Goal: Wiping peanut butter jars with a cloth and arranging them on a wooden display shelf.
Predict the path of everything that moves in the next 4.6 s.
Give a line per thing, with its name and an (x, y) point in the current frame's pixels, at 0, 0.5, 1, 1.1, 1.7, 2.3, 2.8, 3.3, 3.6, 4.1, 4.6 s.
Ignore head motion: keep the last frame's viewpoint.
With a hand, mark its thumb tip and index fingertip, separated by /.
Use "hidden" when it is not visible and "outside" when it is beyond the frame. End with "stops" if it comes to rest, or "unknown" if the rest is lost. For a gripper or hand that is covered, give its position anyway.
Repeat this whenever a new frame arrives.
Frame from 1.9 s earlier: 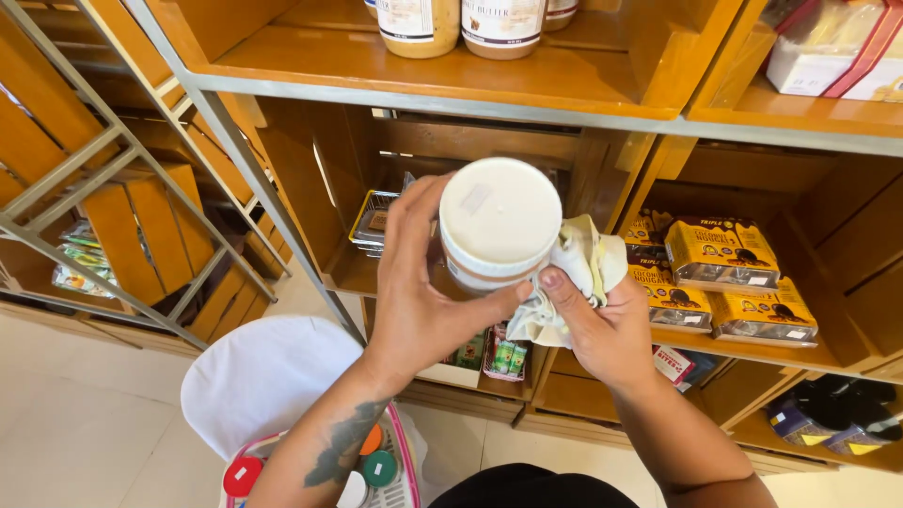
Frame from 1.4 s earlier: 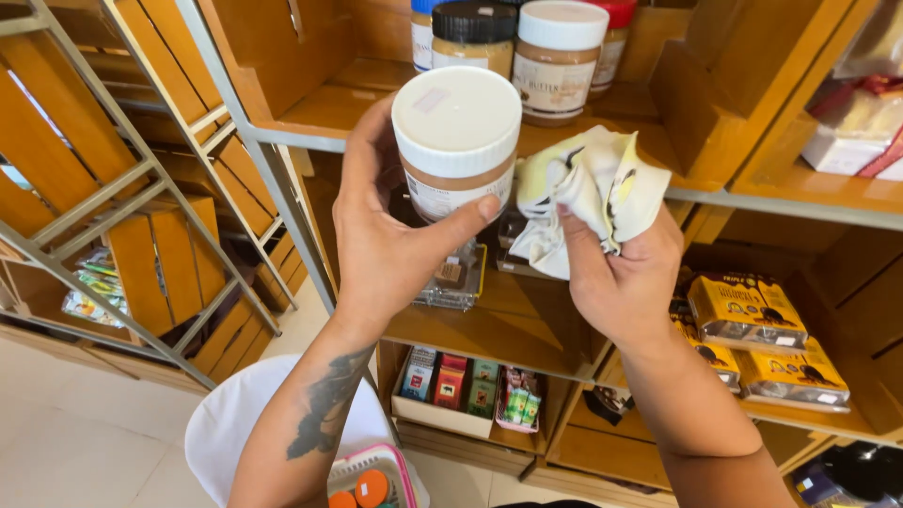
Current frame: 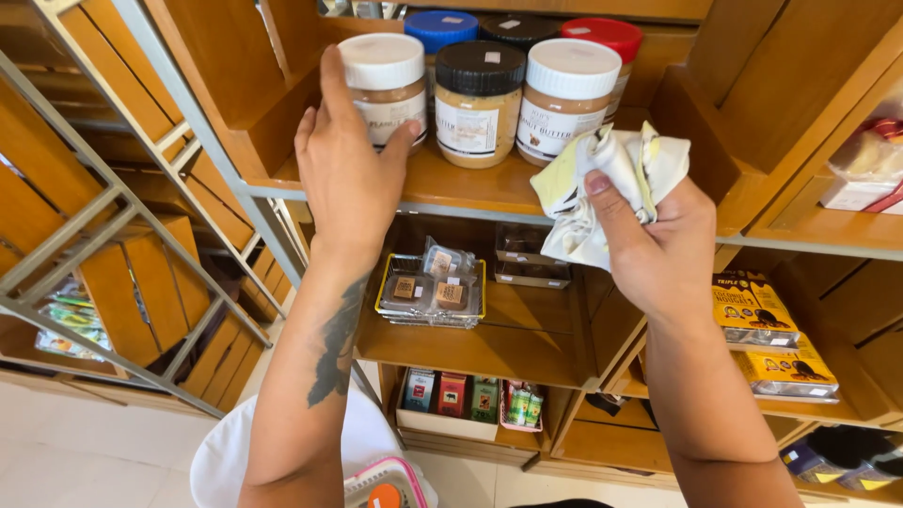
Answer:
white and yellow cloth: (607, 190) (612, 163) (599, 135) (598, 137) (593, 192) (483, 497) outside outside outside outside outside
white-lidded peanut butter jar: (384, 93) (385, 86) (387, 60) (383, 63) (375, 78) hidden hidden hidden hidden hidden hidden
left hand: (407, 130)/(326, 52) (401, 130)/(329, 50) (398, 115)/(328, 33) (414, 106)/(349, 32) (480, 155)/(450, 77) (479, 474)/(462, 433) outside outside outside outside outside
right hand: (599, 184)/(602, 155) (598, 153)/(595, 148) (569, 127)/(583, 98) (573, 135)/(583, 106) (596, 206)/(593, 166) (468, 430)/(464, 458) outside outside outside outside outside

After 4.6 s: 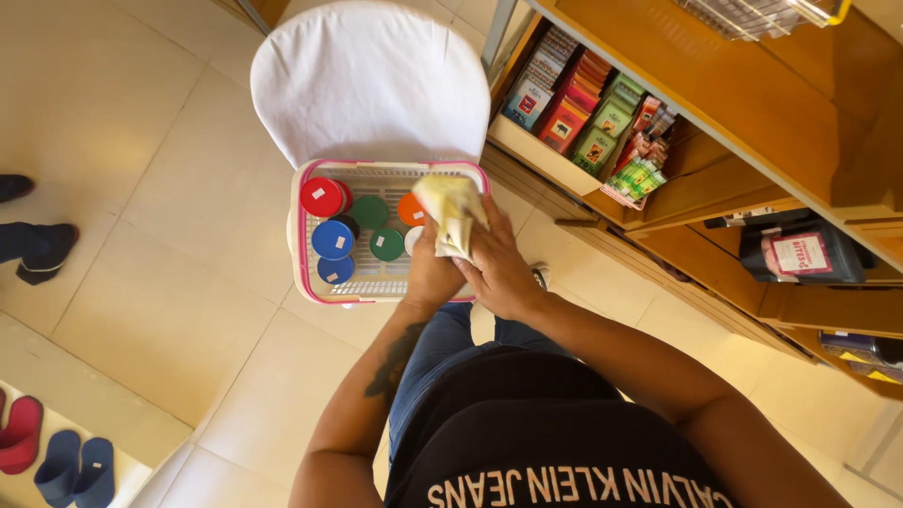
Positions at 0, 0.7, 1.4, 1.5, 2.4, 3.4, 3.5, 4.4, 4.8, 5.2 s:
white and yellow cloth: (451, 212) (518, 268) (452, 218) (436, 237) (495, 188) (659, 171) (535, 209) (784, 242) outside hidden
green-lidded peanut butter jar: (388, 225) (398, 287) (423, 272) (425, 273) (446, 285) (456, 226) (455, 219) (651, 232) outside hidden
left hand: (474, 250)/(448, 212) (493, 285)/(417, 175) (465, 272)/(430, 211) (464, 275)/(446, 228) (481, 305)/(450, 202) (451, 268)/(423, 157) (454, 262)/(441, 173) (676, 356)/(687, 182) unknown
right hand: (455, 254)/(452, 219) (492, 202)/(484, 209) (457, 261)/(474, 240) (432, 302)/(455, 274) (518, 220)/(471, 235) (649, 218)/(617, 180) (494, 286)/(514, 244) (780, 258)/(738, 222) outside unknown

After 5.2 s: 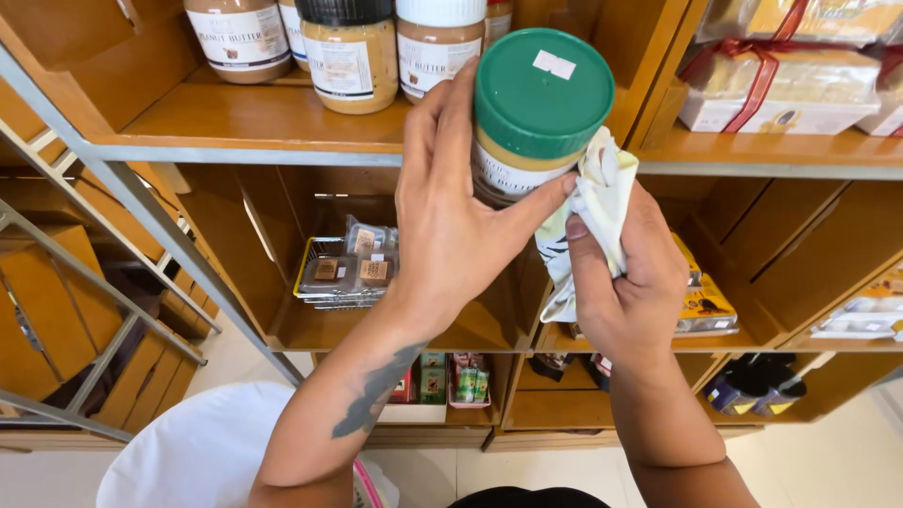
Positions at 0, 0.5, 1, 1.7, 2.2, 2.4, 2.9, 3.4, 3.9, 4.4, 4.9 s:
white and yellow cloth: (587, 219) (581, 169) (559, 186) (526, 218) (379, 325) (312, 377) outside outside outside outside outside
green-lidded peanut butter jar: (536, 120) (513, 74) (517, 54) (524, 57) stops
left hand: (563, 183)/(471, 67) (564, 105)/(473, 35) (544, 95)/(495, 17) (497, 205)/(501, 166) (343, 335)/(342, 284) (276, 404)/(265, 345) outside/(212, 505) outside outside outside outside
right hand: (576, 224)/(597, 170) (570, 192)/(583, 131) (554, 198)/(548, 154) (517, 250)/(520, 214) (381, 348)/(375, 325) (318, 397)/(310, 375) outside outside outside outside (294, 506)/outside

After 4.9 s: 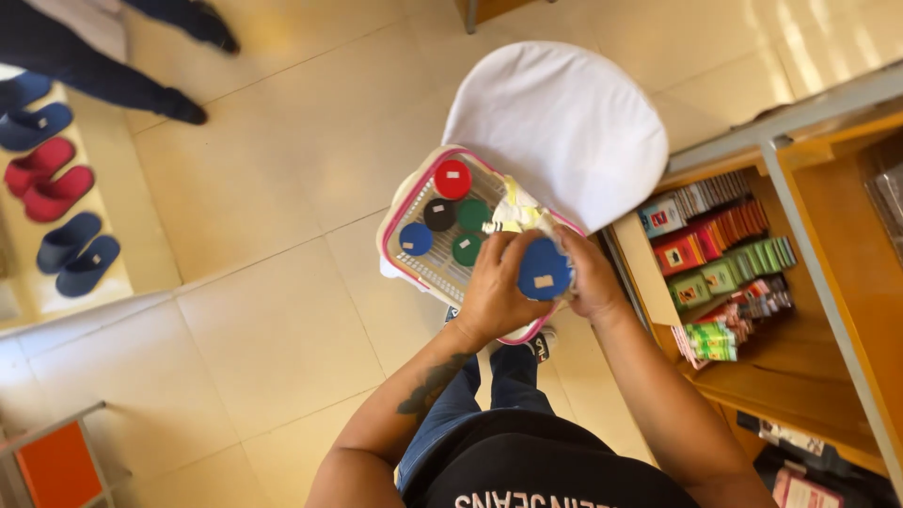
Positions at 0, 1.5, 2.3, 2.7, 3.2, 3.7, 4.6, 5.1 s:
white and yellow cloth: (518, 212) (751, 306) hidden hidden hidden hidden hidden hidden
blue-lidded peanut butter jar: (543, 270) (809, 258) hidden hidden hidden hidden hidden hidden
left hand: (544, 300)/(539, 233) (673, 304)/(691, 156) unknown
right hand: (563, 232)/(548, 234) (737, 279)/(767, 202) unknown

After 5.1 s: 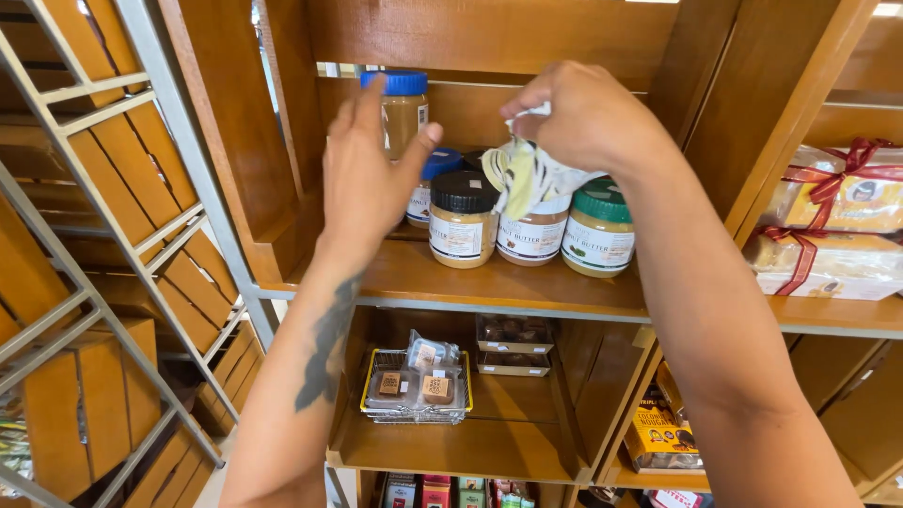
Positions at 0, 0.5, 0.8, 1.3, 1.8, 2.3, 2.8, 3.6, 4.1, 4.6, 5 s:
white and yellow cloth: (533, 172) (547, 203) (537, 161) (538, 162) (573, 162) (622, 197) (597, 166) (595, 129) (634, 132) (657, 281) (671, 264)
green-lidded peanut butter jar: (601, 229) (601, 229) (601, 229) (601, 229) (601, 229) (601, 229) (601, 229) (601, 229) (601, 229) (622, 237) (637, 233)
blue-lidded peanut butter jar: (397, 113) (437, 107) stops
black-lidded peanut butter jar: (463, 220) (475, 209) (476, 120) (493, 113) (496, 118) (505, 124) stops
white-lidded peanut butter jar: (532, 229) (532, 229) (532, 229) (532, 229) (532, 229) (550, 217) (556, 126) (578, 108) (587, 131) stops
left hand: (433, 130)/(375, 80) (494, 221)/(427, 136) (501, 136)/(423, 57) (508, 125)/(459, 67) (496, 150)/(470, 84) (558, 223)/(504, 146) (578, 151)/(497, 48) (558, 177)/(556, 122) (554, 190)/(558, 137) (598, 250)/(594, 216) (594, 273)/(576, 229)
right hand: (527, 128)/(510, 113) (504, 185)/(521, 148) (516, 134)/(519, 94) (534, 132)/(528, 75) (572, 135)/(559, 90) (617, 162)/(595, 138) (549, 133)/(585, 59) (560, 88)/(607, 49) (645, 83)/(647, 34) (640, 218)/(648, 207) (667, 220)/(665, 172)

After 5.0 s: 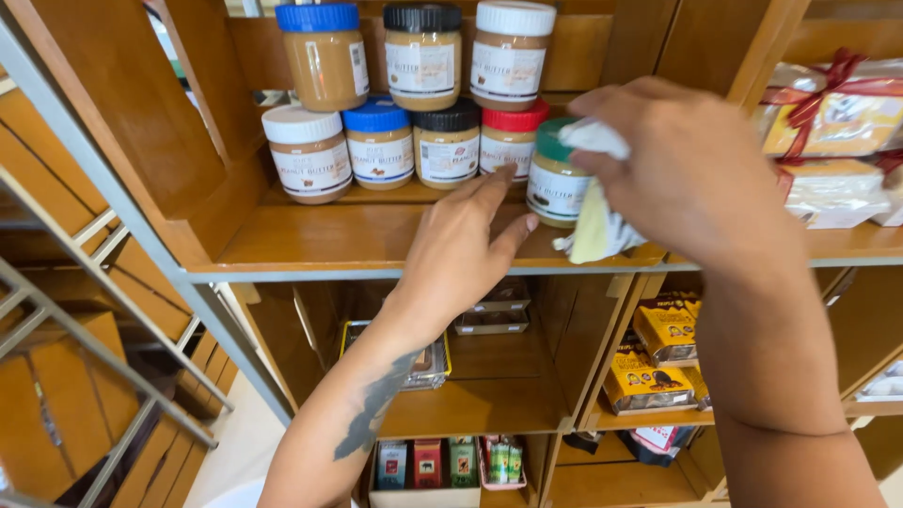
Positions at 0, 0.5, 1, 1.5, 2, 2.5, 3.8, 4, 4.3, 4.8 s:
white and yellow cloth: (600, 205) (605, 201) (570, 194) (618, 255) (472, 427) outside outside outside outside outside
green-lidded peanut butter jar: (560, 175) (561, 158) (519, 161) (508, 176) (508, 176) hidden hidden hidden hidden hidden
left hand: (523, 223)/(504, 177) (495, 233)/(467, 181) (508, 229)/(476, 181) (530, 261)/(506, 203) (459, 452)/(433, 391) outside outside outside outside outside
right hand: (592, 156)/(587, 102) (583, 131)/(580, 105) (547, 138)/(544, 105) (594, 230)/(626, 187) (460, 405)/(460, 374) outside outside outside outside outside

